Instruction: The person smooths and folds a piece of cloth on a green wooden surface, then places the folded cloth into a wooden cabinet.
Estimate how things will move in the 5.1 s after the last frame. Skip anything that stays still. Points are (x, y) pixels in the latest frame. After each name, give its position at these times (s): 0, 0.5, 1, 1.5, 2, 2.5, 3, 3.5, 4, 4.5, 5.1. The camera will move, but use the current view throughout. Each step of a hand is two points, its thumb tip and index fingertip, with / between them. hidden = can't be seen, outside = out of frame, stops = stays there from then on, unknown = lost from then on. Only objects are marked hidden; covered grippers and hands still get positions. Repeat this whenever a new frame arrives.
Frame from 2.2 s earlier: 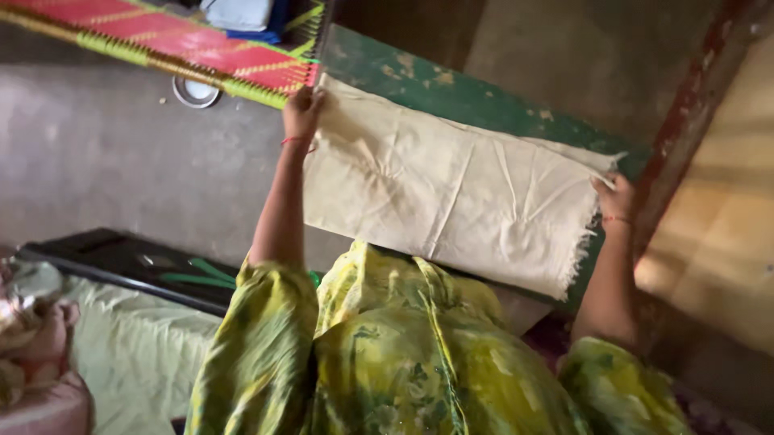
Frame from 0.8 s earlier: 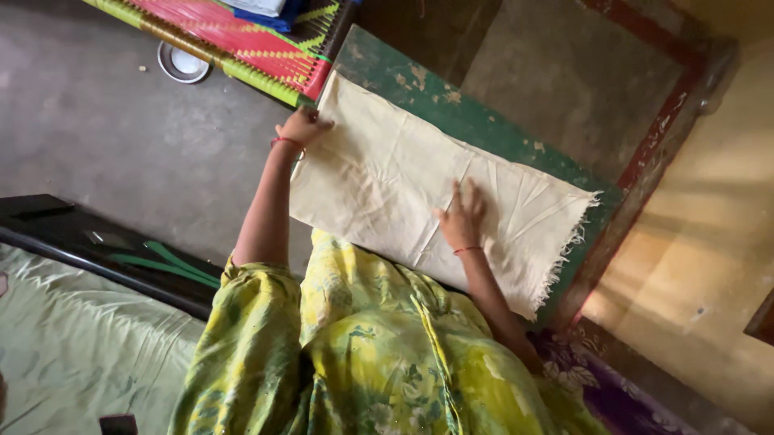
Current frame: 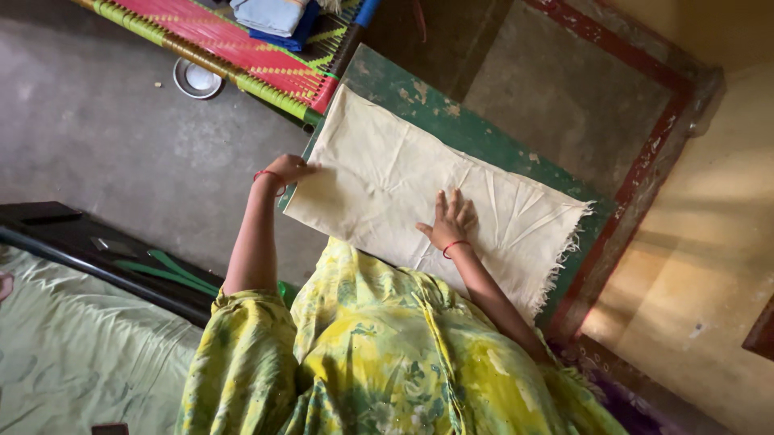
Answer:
left hand: (318, 169)/(305, 174) (302, 194)/(295, 195) (299, 197)/(292, 195) (296, 201)/(292, 201) (366, 223)/(361, 177) (382, 222)/(365, 175) (355, 202)/(330, 164) (403, 226)/(394, 190) (355, 177)/(327, 149) (427, 206)/(419, 172) (428, 205)/(421, 172)
right hand: (416, 227)/(441, 192) (416, 225)/(440, 189) (418, 227)/(442, 187) (399, 242)/(424, 215) (397, 264)/(405, 245) (419, 237)/(441, 224) (516, 288)/(543, 302) (414, 231)/(438, 212) (530, 242)/(558, 241) (443, 212)/(461, 194) (536, 193)/(581, 195)

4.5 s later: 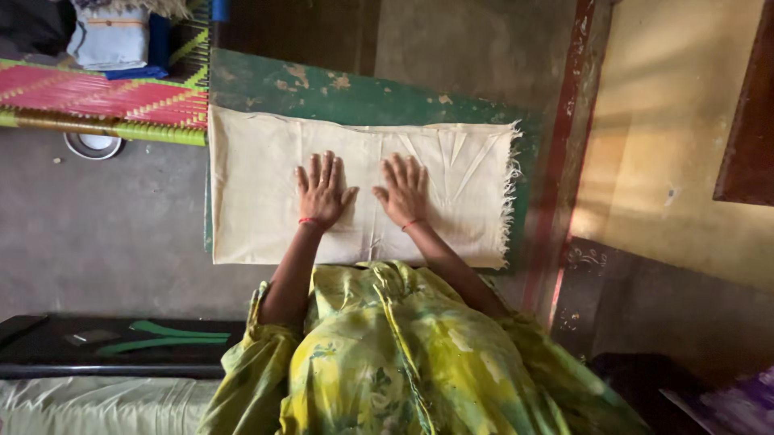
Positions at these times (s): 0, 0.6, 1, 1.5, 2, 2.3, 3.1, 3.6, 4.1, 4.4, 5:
left hand: (355, 189)/(334, 158) (354, 189)/(335, 158) (356, 182)/(338, 153) (278, 137)/(236, 110) (233, 143)/(186, 123) (235, 236)/(208, 215) (231, 240)/(221, 248) (219, 242)/(225, 242) (205, 239)/(217, 238) (212, 172)/(209, 170) (211, 155)/(196, 160)
right hand: (374, 189)/(386, 163) (461, 132)/(506, 117) (362, 177)/(380, 149) (352, 184)/(371, 155) (354, 184)/(371, 155) (373, 182)/(393, 152) (478, 244)/(501, 246) (488, 244)/(496, 238) (508, 245)/(519, 239) (515, 174)/(516, 165) (506, 167)/(514, 160)

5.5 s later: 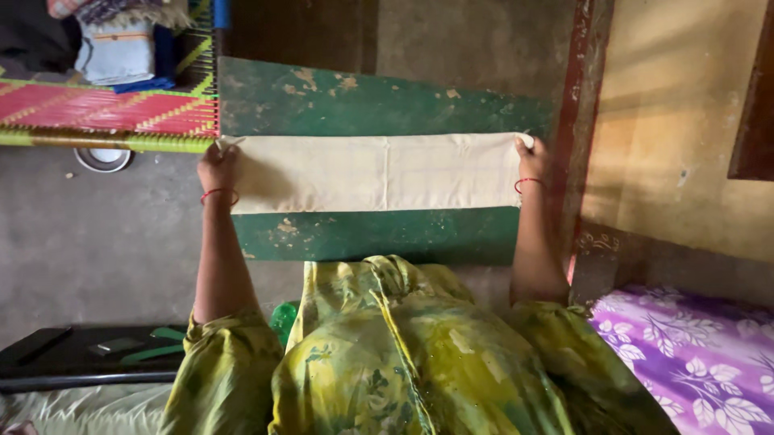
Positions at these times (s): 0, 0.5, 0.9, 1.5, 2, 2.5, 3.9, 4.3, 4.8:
left hand: (233, 145)/(228, 146) (233, 145)/(233, 148) (233, 137)/(230, 145) (244, 185)/(229, 174) (241, 191)/(232, 186) (328, 185)/(310, 158) (343, 162)/(307, 132) (336, 167)/(279, 131) (340, 166)/(314, 136)
right hand: (516, 138)/(523, 139) (513, 130)/(523, 131) (510, 133)/(517, 134) (467, 152)/(495, 128) (395, 196)/(408, 168) (422, 177)/(441, 158) (442, 148)/(466, 128) (485, 140)/(531, 127) (419, 154)/(442, 132)

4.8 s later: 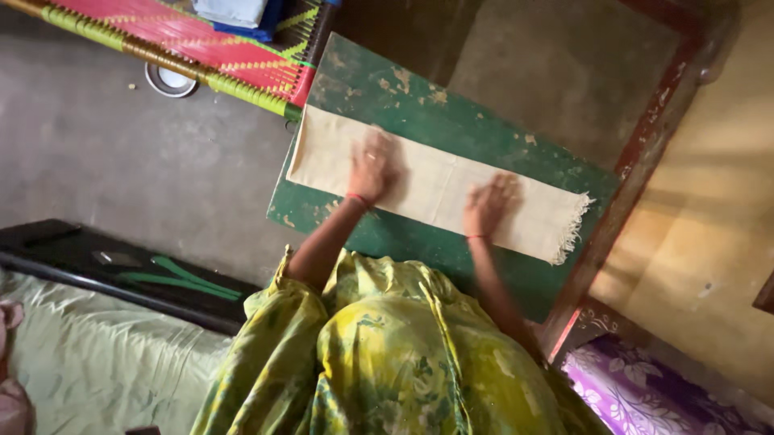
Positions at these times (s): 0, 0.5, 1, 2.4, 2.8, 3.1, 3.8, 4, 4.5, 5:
left hand: (399, 170)/(387, 134) (436, 207)/(437, 165) (355, 150)/(333, 112) (349, 146)/(317, 105) (360, 157)/(340, 122) (376, 190)/(370, 160) (325, 169)/(290, 139) (327, 161)/(284, 132) (316, 140)/(292, 123) (319, 136)/(300, 108)
right hand: (476, 184)/(505, 172) (453, 183)/(479, 169) (453, 185)/(479, 172) (451, 184)/(480, 170) (431, 191)/(456, 174) (409, 208)/(428, 188) (529, 229)/(565, 225) (532, 228)/(571, 226) (550, 200)/(562, 178) (545, 198)/(555, 187)

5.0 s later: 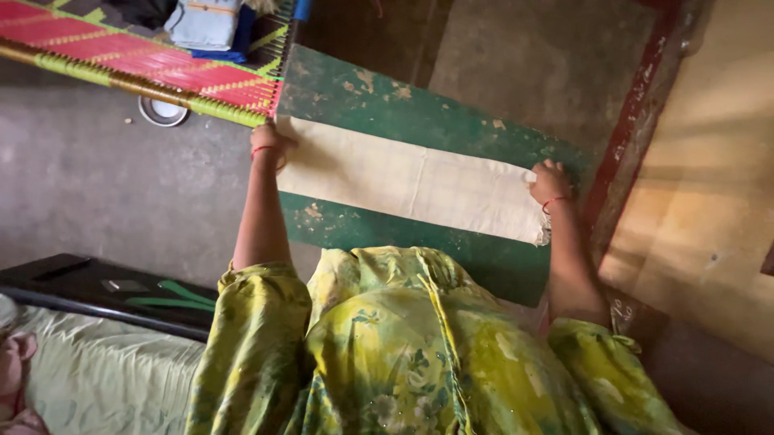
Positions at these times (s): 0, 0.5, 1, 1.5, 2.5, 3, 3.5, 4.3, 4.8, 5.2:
cream fringed cloth: (414, 182) (413, 179) (439, 133) (420, 177) (422, 178) (421, 180) (421, 181) (416, 182) (425, 182) (427, 181)
left hand: (295, 144)/(273, 119) (290, 126)/(286, 122) (274, 99)/(277, 85) (274, 164)/(281, 163) (392, 197)/(396, 194) (402, 203)/(397, 197) (425, 196)/(427, 164) (423, 198)/(424, 164) (355, 172)/(336, 146) (312, 160)/(285, 136)
right hand: (522, 181)/(530, 169) (526, 184)/(534, 174) (595, 190)/(603, 187) (533, 237)/(530, 232) (423, 208)/(418, 194) (427, 217)/(423, 209) (437, 195)/(458, 177) (492, 197)/(524, 187) (486, 197)/(518, 181) (487, 198)/(518, 182)

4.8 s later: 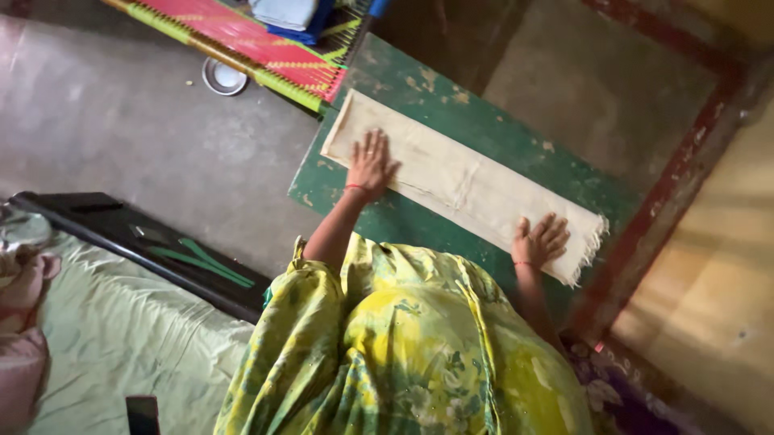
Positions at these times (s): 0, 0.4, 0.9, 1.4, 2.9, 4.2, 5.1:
cream fringed cloth: (464, 187) (467, 187) (464, 186) (462, 185) (521, 217) (528, 223) (530, 224)
left hand: (399, 164)/(386, 136) (360, 144)/(341, 117) (356, 144)/(339, 118) (361, 135)/(376, 109) (534, 270)/(543, 240) (481, 236)/(494, 201) (488, 228)/(504, 181)
right hand: (522, 214)/(557, 206) (522, 216)/(557, 207) (484, 178)/(476, 180) (508, 158)/(489, 159) (576, 239)/(568, 232) (581, 248)/(593, 251) (584, 249)/(596, 239)

